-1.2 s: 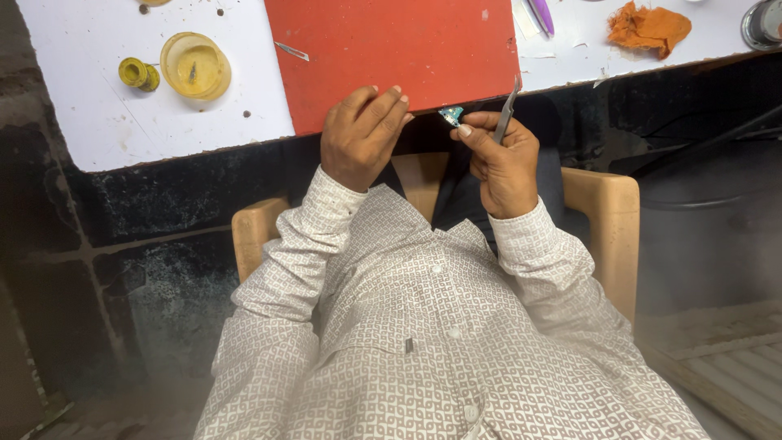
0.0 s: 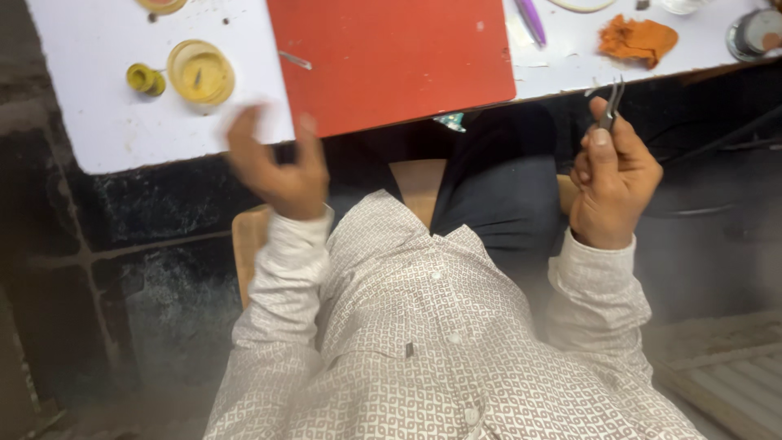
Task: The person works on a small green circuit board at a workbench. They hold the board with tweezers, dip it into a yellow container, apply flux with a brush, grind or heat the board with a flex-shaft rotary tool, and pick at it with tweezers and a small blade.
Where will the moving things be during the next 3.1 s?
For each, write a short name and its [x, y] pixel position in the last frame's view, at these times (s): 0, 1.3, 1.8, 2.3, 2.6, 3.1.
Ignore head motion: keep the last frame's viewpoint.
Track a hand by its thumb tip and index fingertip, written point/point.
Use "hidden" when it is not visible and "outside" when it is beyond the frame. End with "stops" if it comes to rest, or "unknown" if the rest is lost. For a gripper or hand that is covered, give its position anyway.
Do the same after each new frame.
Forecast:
round yellow container: [200, 73] [396, 143] [409, 147] [404, 162] [279, 113] [237, 99]
metal tweezers: [610, 108] [534, 169] [467, 166] [453, 183] [525, 156] [515, 160]
left hand: [308, 119]/[264, 111] [417, 174]/[373, 105] [420, 167]/[402, 119] [408, 183]/[388, 143] [327, 135]/[245, 101] [278, 120]/[201, 94]
right hand: [595, 130]/[596, 106] [520, 183]/[528, 151] [440, 157]/[449, 144] [444, 187]/[446, 169] [518, 161]/[528, 145] [500, 159]/[514, 149]

